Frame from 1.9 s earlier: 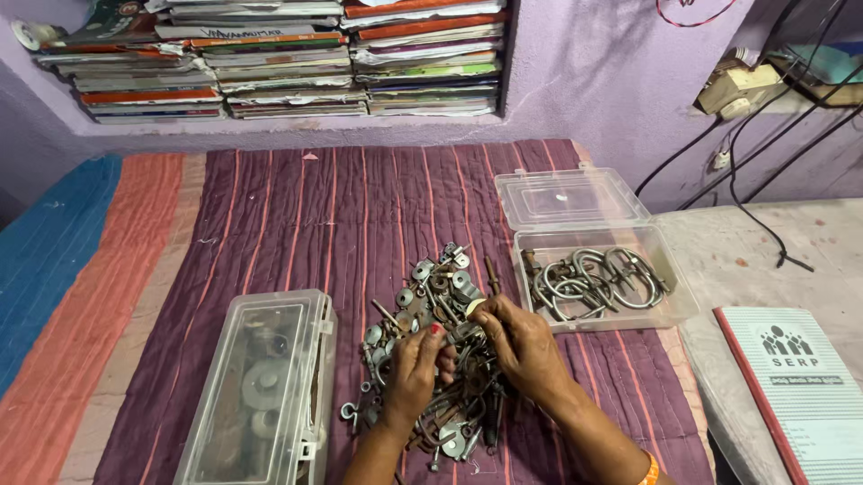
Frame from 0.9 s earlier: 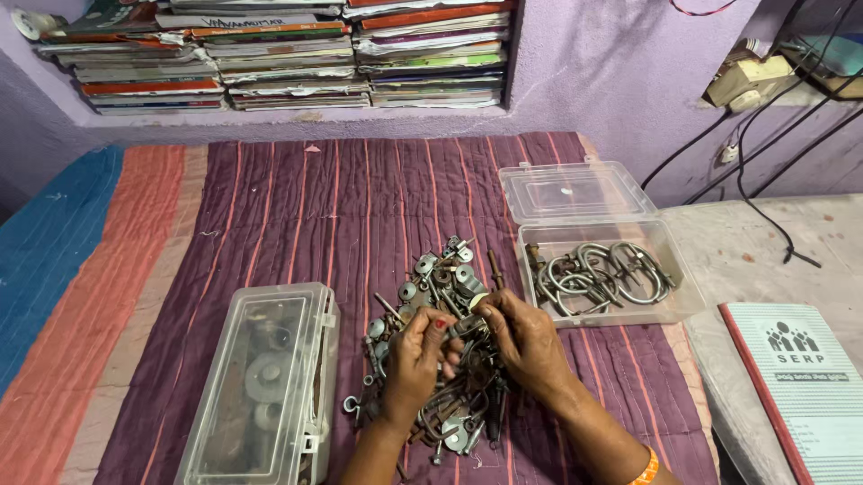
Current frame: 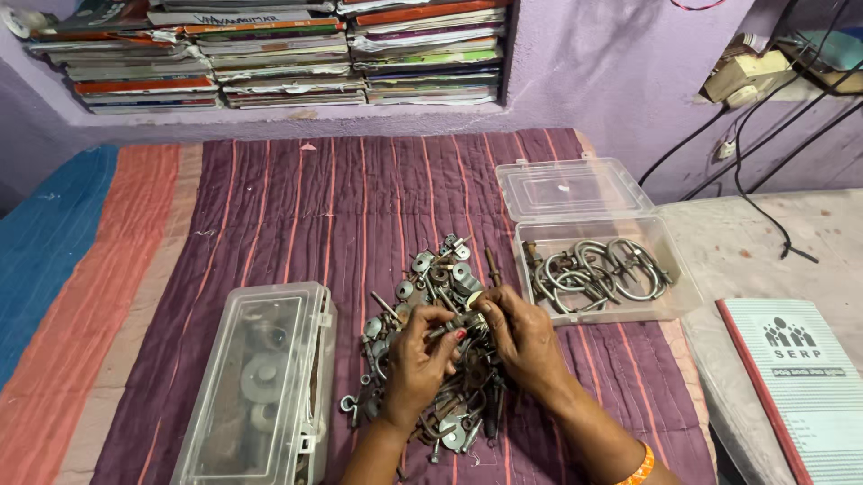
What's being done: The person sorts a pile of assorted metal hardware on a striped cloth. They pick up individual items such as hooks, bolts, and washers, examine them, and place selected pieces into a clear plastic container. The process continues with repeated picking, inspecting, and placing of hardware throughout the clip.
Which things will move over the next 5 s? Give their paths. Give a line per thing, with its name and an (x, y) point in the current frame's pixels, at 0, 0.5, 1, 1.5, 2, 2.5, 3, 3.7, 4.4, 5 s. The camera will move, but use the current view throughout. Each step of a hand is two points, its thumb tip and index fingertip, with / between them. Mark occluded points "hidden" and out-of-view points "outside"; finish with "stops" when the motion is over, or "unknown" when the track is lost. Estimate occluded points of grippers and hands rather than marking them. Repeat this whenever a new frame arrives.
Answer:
left hand: (456, 331)/(451, 319) (465, 332)/(454, 317) (466, 336)/(451, 318) (461, 334)/(453, 315) (457, 333)/(453, 314) (462, 332)/(454, 315) (458, 333)/(454, 318) (439, 321)/(457, 338) (455, 332)/(448, 317) (455, 331)/(453, 322)

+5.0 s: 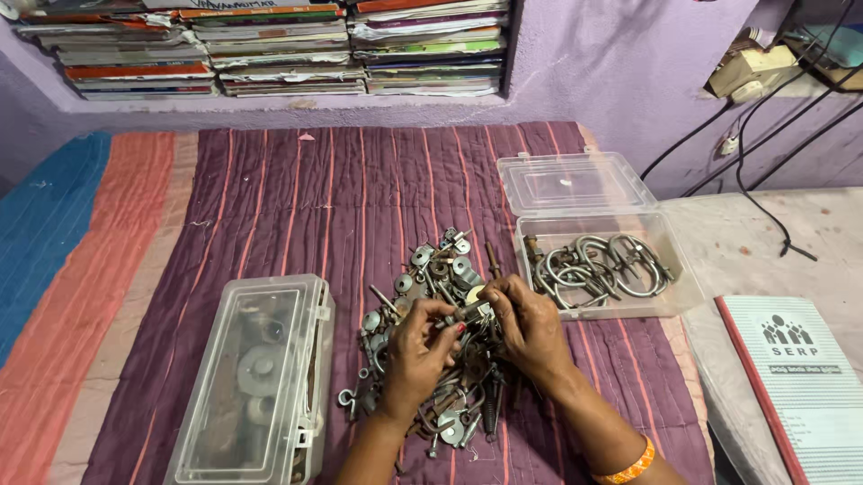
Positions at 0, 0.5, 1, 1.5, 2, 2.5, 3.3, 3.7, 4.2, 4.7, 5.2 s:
left hand: (455, 323)/(453, 314) (458, 324)/(452, 309) (460, 324)/(448, 308) (446, 320)/(445, 306) (442, 319)/(446, 312) (446, 317)/(450, 312) (457, 321)/(452, 307) (435, 315)/(446, 339) (450, 320)/(447, 305) (430, 313)/(443, 345) (451, 321)/(445, 310)

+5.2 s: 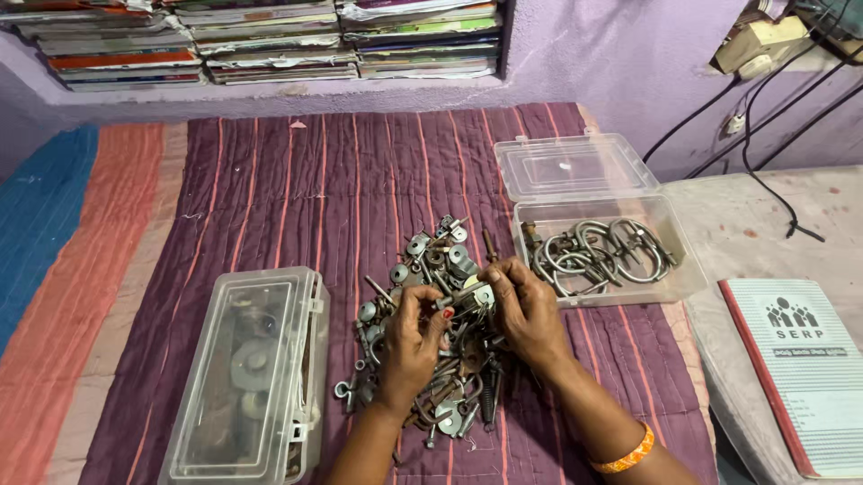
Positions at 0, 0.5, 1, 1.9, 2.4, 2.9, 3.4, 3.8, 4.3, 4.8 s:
left hand: (447, 308)/(441, 297) (427, 300)/(442, 326) (443, 307)/(446, 310) (438, 307)/(444, 313) (434, 302)/(445, 305) (433, 305)/(451, 322) (451, 313)/(444, 290) (426, 305)/(441, 324) (447, 309)/(446, 298) (424, 297)/(441, 301)

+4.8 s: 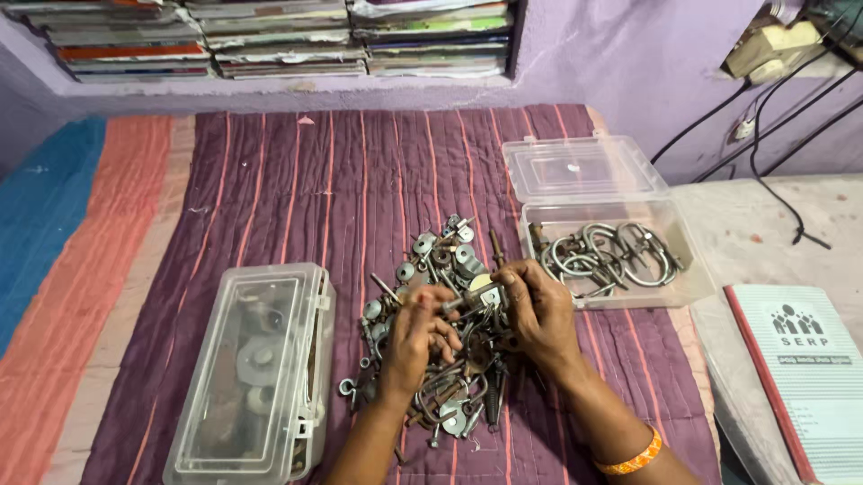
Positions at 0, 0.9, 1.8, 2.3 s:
rusty bolt with nut: (471, 296) (472, 284) (478, 281) (491, 271)
left hand: (430, 299)/(446, 303) (441, 286)/(450, 308) (450, 292)/(453, 288) (420, 282)/(435, 292)
right hand: (507, 274)/(498, 280) (506, 267)/(500, 269) (511, 263)/(503, 269) (530, 255)/(518, 261)

